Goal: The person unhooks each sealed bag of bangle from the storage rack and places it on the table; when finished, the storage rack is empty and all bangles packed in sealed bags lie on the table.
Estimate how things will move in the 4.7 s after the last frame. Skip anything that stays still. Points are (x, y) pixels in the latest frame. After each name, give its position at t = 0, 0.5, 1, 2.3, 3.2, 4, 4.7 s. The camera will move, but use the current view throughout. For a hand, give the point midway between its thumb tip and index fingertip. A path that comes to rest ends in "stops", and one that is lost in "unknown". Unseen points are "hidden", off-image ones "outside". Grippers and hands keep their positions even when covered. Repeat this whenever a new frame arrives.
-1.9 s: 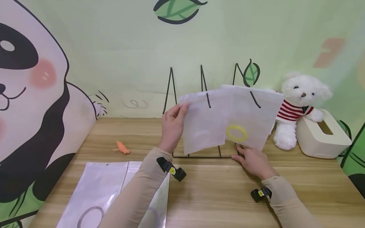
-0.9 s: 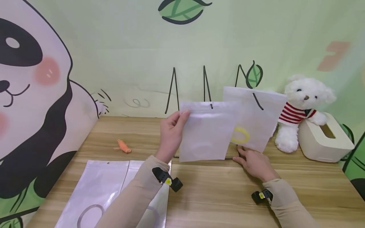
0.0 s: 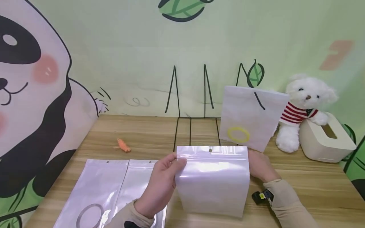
sealed bag with white bangle: (213, 181) (202, 184) (196, 190) (194, 196) stops
left hand: (185, 155) (181, 150) (181, 154) (178, 158) (176, 157) (178, 144) (180, 143)
right hand: (235, 154) (230, 149) stops

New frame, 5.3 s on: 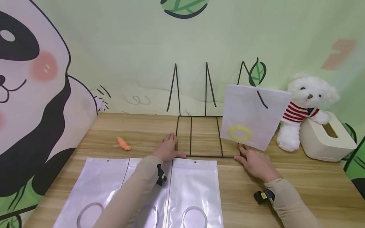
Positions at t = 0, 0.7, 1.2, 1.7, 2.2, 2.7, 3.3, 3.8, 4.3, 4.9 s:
sealed bag with yellow bangle: (254, 117) (254, 117) (254, 117) (252, 117) (253, 115) (252, 115) (250, 114) (258, 121) (260, 129) (265, 139)
right hand: (230, 148) (245, 157) (276, 103) (276, 106) (273, 105) (271, 103) (266, 104) (273, 100) (275, 104) (284, 109)

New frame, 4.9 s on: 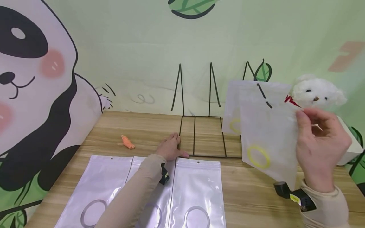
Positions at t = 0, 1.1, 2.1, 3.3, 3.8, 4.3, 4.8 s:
sealed bag with yellow bangle: (270, 141) (273, 167) (264, 182) (254, 196) stops
right hand: (290, 111) (297, 139) (276, 146) (263, 157) (261, 158) (258, 162) (257, 162)

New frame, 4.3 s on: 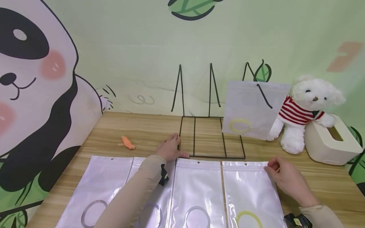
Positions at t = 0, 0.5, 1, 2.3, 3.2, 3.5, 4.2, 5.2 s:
sealed bag with yellow bangle: (254, 110) (254, 110) (254, 110) (254, 110) (256, 112) (258, 115) (265, 124) (271, 135)
right hand: (258, 162) (257, 162) (268, 137) (276, 94) (276, 98) (276, 99) (282, 103) (291, 113)

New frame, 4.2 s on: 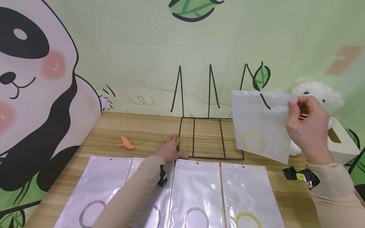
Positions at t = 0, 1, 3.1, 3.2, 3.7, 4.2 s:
sealed bag with yellow bangle: (263, 125) (270, 136) hidden (324, 191) (314, 196) (306, 199)
right hand: (281, 104) (290, 114) unknown

